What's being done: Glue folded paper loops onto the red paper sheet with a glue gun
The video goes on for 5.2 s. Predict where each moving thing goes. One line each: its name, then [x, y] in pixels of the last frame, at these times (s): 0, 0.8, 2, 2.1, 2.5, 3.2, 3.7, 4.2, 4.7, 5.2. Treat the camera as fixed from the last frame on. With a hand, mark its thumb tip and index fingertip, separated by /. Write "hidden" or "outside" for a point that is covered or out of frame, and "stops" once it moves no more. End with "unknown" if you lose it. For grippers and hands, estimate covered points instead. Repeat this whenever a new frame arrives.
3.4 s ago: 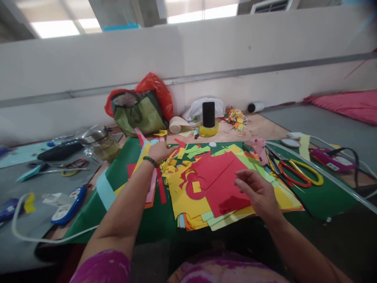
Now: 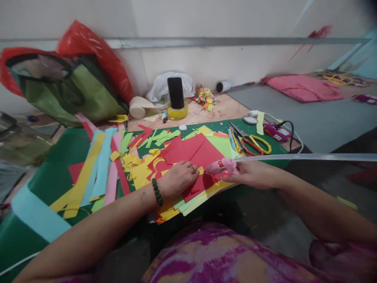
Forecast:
pink hot glue gun: [224, 166] [220, 162] [232, 121] [232, 119] [224, 127] stops
short yellow paper strip: [200, 171] [199, 170] [199, 170] [199, 170] [194, 155] [193, 155] [189, 158] [190, 156] stops
left hand: [194, 176]/[195, 177] [195, 177]/[195, 176] [191, 177]/[191, 178] [191, 175]/[189, 178] [185, 159]/[185, 162] [187, 161]/[186, 165] [193, 159]/[186, 164] [191, 159]/[190, 163] [191, 161]/[191, 167] [191, 163]/[190, 170]
right hand: [220, 179]/[219, 176] [215, 174]/[211, 170] unknown

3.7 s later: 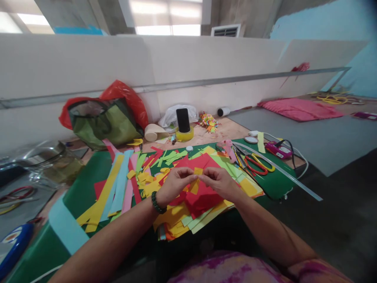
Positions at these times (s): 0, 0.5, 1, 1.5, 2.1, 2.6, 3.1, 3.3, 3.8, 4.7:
short yellow paper strip: [197, 175] [198, 172] [199, 172] [200, 174] [195, 172] [125, 125] outside [131, 162] hidden hidden
left hand: [201, 175]/[195, 180] [199, 175]/[198, 179] [199, 177]/[199, 183] [199, 178]/[198, 186] [198, 172]/[191, 172] [119, 126]/[120, 121] outside [131, 158]/[126, 157] [141, 169]/[139, 171] [129, 165]/[133, 165]
right hand: [199, 174]/[206, 182] [198, 173]/[203, 177] [200, 170]/[206, 175] [199, 171]/[206, 173] [200, 170]/[202, 162] [185, 183]/[188, 181] [189, 181]/[189, 181] [185, 175]/[186, 174] [153, 170]/[150, 169] [145, 171]/[139, 167]

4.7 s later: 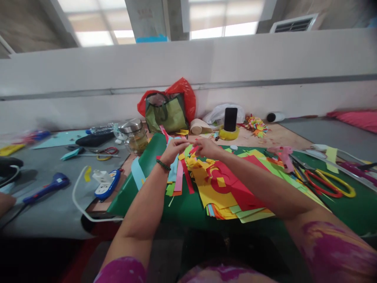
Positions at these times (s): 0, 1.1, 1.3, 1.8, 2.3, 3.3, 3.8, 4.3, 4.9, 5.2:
pink hot glue gun: [283, 155] [283, 155] [283, 155] [283, 155] [283, 155] [283, 155] [283, 153] [289, 168] [269, 174] [272, 177]
short green paper strip: hidden hidden hidden hidden [209, 150] [247, 158] [245, 180] stops
left hand: [191, 145]/[192, 146] [205, 157]/[209, 152] [186, 137]/[185, 136] [183, 139]/[184, 142] [190, 142]/[191, 145] [256, 165]/[242, 169] [242, 181]/[242, 183] stops
right hand: [195, 155]/[192, 150] [202, 148]/[200, 144] [226, 128]/[225, 126] [224, 132]/[223, 134] [207, 154]/[208, 151] [250, 176]/[235, 173] [276, 159]/[282, 161] [283, 179]/[295, 186] [267, 185]/[287, 189] [272, 188]/[293, 194]

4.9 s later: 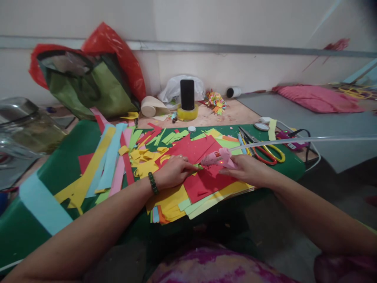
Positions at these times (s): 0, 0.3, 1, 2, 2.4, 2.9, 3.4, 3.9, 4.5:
pink hot glue gun: [219, 159] [222, 161] [221, 161] [229, 160] [237, 128] [234, 134] [236, 124] [233, 127] [233, 129]
short green paper strip: [199, 167] [198, 167] [197, 166] [198, 167] [195, 160] [191, 155] [192, 157] [192, 156] [195, 160]
left hand: [194, 170]/[201, 170] [195, 171]/[199, 172] [194, 171]/[200, 171] [194, 170]/[199, 171] [193, 161]/[191, 161] [193, 158]/[184, 159] [194, 160]/[185, 161] [193, 159]/[185, 160] [197, 162]/[189, 166]
right hand: [217, 170]/[234, 172] [222, 173]/[239, 175] [221, 171]/[236, 175] [228, 169]/[247, 174] [227, 133]/[236, 145] [232, 145]/[239, 152] [232, 137]/[238, 138] [233, 142]/[240, 145] [202, 167]/[197, 170]

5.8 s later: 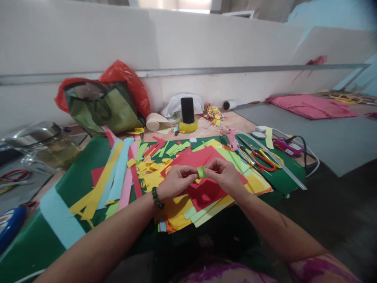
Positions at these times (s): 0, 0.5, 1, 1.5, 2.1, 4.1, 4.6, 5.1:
pink hot glue gun: [232, 138] [232, 138] [232, 138] [232, 138] [232, 138] [232, 138] [231, 136] [234, 167]
short green paper strip: [201, 172] [199, 174] [200, 175] [200, 174] [165, 150] hidden hidden hidden
short green paper strip: hidden hidden hidden hidden hidden [192, 174] [198, 185] [196, 187]
left hand: [201, 177]/[199, 180] [202, 175]/[196, 175] [203, 179]/[198, 177] [204, 178]/[198, 176] [162, 153]/[166, 152] [197, 177]/[187, 179] [197, 183]/[192, 186] [194, 182]/[190, 186]
right hand: [202, 169]/[209, 173] [199, 173]/[206, 177] [200, 170]/[207, 166] [201, 170]/[207, 167] [190, 160]/[191, 163] [209, 168]/[211, 170] [226, 140]/[230, 144] [230, 180]/[241, 185]

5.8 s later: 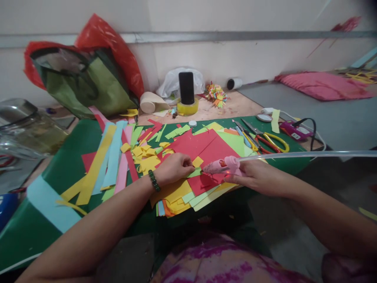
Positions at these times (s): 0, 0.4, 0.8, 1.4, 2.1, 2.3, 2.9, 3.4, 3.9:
pink hot glue gun: [225, 165] [224, 165] [224, 164] [249, 125] [235, 124] [236, 124] [232, 121] [227, 128] [226, 120]
short green paper strip: [195, 172] [195, 172] [194, 173] [192, 172] [188, 152] [189, 153] stops
left hand: [194, 168]/[190, 171] [194, 168]/[190, 172] [193, 168]/[189, 172] [197, 167]/[188, 170] [190, 150]/[181, 149] [191, 152]/[183, 150] stops
right hand: [220, 175]/[244, 180] [221, 175]/[243, 179] [220, 174]/[243, 178] [236, 133]/[239, 146] [228, 133]/[236, 136] [234, 133]/[238, 136] [231, 129]/[237, 131] [238, 129]/[237, 134] [225, 129]/[231, 120]

